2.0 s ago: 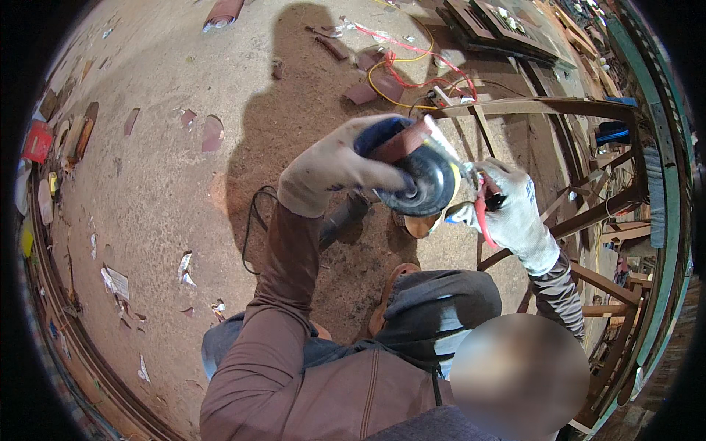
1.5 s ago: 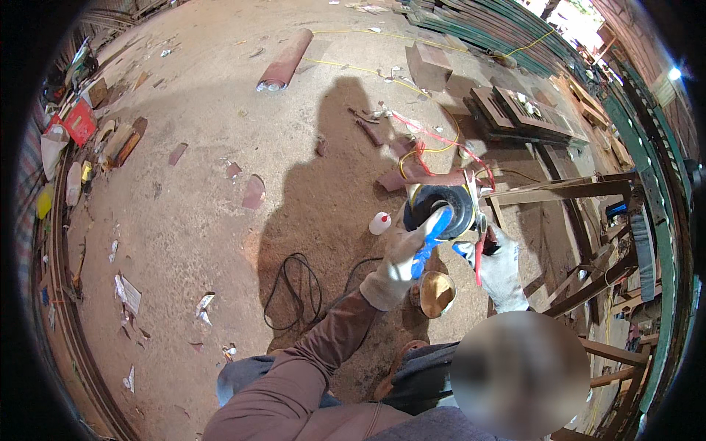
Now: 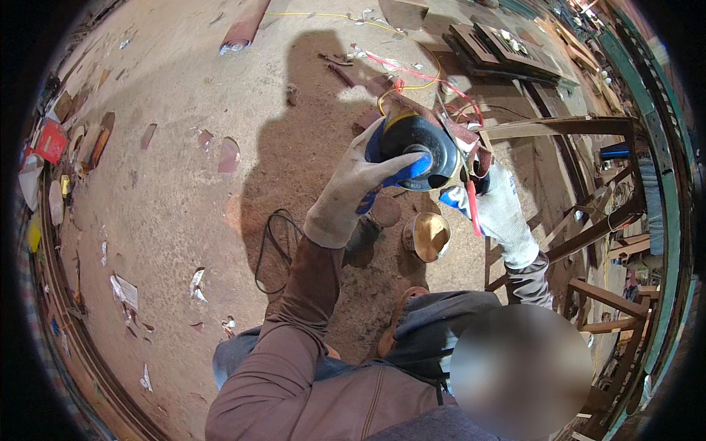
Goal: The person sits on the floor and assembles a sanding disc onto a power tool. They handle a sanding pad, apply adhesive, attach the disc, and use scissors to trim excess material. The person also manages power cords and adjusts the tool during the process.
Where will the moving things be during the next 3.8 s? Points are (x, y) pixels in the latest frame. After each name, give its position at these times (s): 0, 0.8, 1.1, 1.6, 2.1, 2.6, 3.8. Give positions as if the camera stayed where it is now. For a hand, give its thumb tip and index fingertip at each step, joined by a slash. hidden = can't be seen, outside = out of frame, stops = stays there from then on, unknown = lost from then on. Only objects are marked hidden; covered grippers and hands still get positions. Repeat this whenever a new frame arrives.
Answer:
black sanding pad with yellow rim: (418, 152) (422, 158) (423, 160) (410, 150) (418, 169) (412, 174) (413, 191)
red-handled scissors: (466, 171) (467, 171) (471, 173) (458, 186) (469, 186) (464, 184) (468, 198)
reddish sandpaper offcut: (455, 128) (456, 132) (457, 133) (439, 135) (457, 148) (448, 153) (465, 181)
left hand: (418, 156)/(417, 125) (422, 162)/(424, 130) (414, 155)/(423, 129) (430, 169)/(423, 138) (428, 176)/(432, 148) (422, 186)/(429, 157) (416, 211)/(428, 182)
right hand: (461, 182)/(468, 156) (440, 192)/(463, 171) (477, 192)/(457, 187) (440, 210)/(460, 180) (453, 205)/(462, 183) (449, 215)/(468, 190) (460, 223)/(473, 178)

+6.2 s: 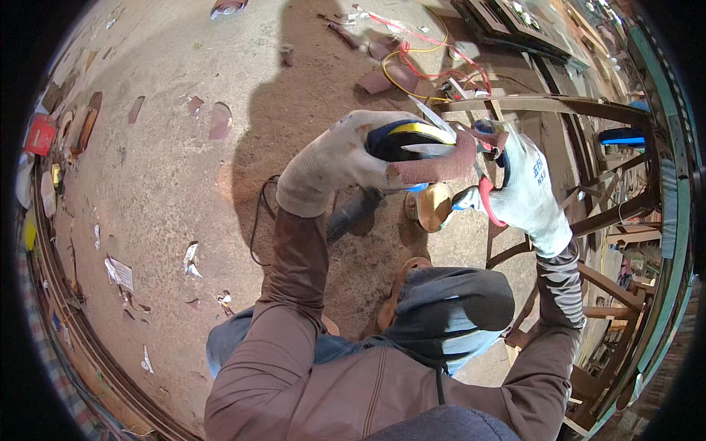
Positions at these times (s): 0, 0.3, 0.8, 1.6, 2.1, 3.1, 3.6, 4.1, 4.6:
black sanding pad with yellow rim: (410, 142) (404, 146) (405, 152) (340, 139) (345, 146) (315, 126) (322, 150) (326, 158) (326, 158)
red-handled scissors: (472, 160) (472, 161) (467, 165) (403, 133) (418, 145) (299, 77) (309, 92) stops
reddish sandpaper offcut: (439, 165) (443, 161) (429, 118) (356, 108) (371, 108) (349, 43) (341, 22) stops
dark angle grinder: (353, 213) (353, 213) (353, 213) (353, 213) (353, 213) (353, 213) (353, 213) (358, 192) (364, 186)
left hand: (419, 193)/(437, 137) (409, 206)/(433, 128) (407, 196)/(425, 140) (341, 165)/(353, 122) (344, 181)/(355, 121) (314, 126)/(307, 106) (337, 153)/(304, 136) (377, 194)/(368, 175) (385, 192)/(377, 179)
right hand: (483, 174)/(486, 143) (468, 182)/(480, 150) (450, 187)/(477, 164) (409, 160)/(399, 105) (409, 170)/(416, 141) (310, 83)/(316, 62) (375, 158)/(399, 155) (366, 166)/(387, 154) (375, 163)/(384, 160)

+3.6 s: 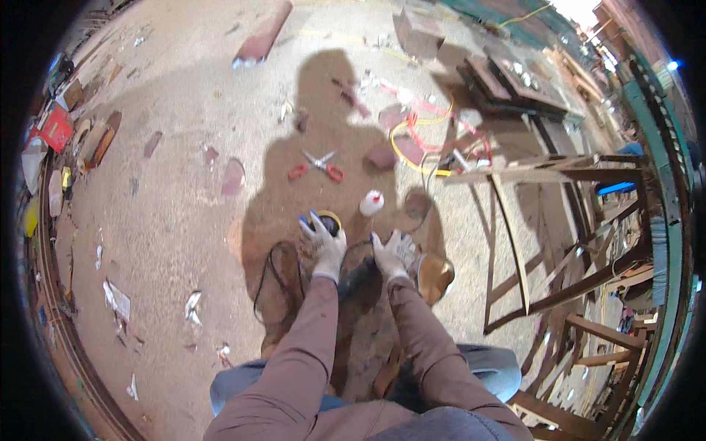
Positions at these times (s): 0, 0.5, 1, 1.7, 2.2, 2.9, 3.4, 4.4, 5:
dark angle grinder: (360, 280) (360, 273) (366, 270) (362, 264) (374, 271) (362, 263) (365, 260) (359, 256) (363, 254)
worn sanding pad with yellow rim: (406, 256) (390, 252) (395, 247) (390, 247) (398, 247) (382, 234) (388, 241) (369, 230) (369, 230)
left hand: (338, 228)/(308, 210) (375, 269)/(367, 249) (383, 267)/(376, 253) (369, 248)/(368, 249) (378, 276)/(377, 263) (369, 261)/(364, 246) (376, 265)/(368, 249) (388, 265)/(375, 248) (383, 266)/(373, 252)
right hand: (374, 236)/(398, 232) (366, 243)/(386, 230) (375, 240)/(383, 237) (374, 242)/(396, 237) (377, 248)/(387, 241) (351, 227)/(355, 225) (365, 233)/(368, 227) (397, 205)/(395, 204) (316, 240)/(326, 216)

